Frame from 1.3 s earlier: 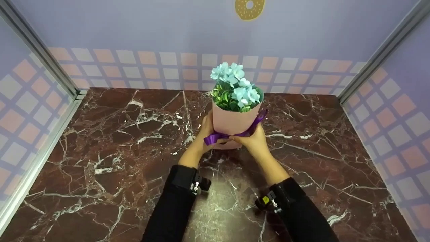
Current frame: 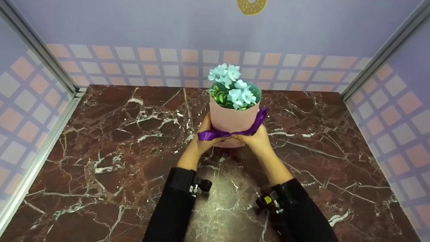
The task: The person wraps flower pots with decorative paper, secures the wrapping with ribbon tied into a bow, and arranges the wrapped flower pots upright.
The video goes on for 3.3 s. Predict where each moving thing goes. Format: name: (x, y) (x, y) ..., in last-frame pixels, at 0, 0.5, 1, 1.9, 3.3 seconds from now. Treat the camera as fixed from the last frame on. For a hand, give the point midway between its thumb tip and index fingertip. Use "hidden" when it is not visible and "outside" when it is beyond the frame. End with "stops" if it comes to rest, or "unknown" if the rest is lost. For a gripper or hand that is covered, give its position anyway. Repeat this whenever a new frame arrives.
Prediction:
pink-wrapped blue flower pot with purple ribbon: (234, 116) (234, 120) (236, 123) (230, 121) (230, 125)
right hand: (235, 123) (239, 125) (236, 132) stops

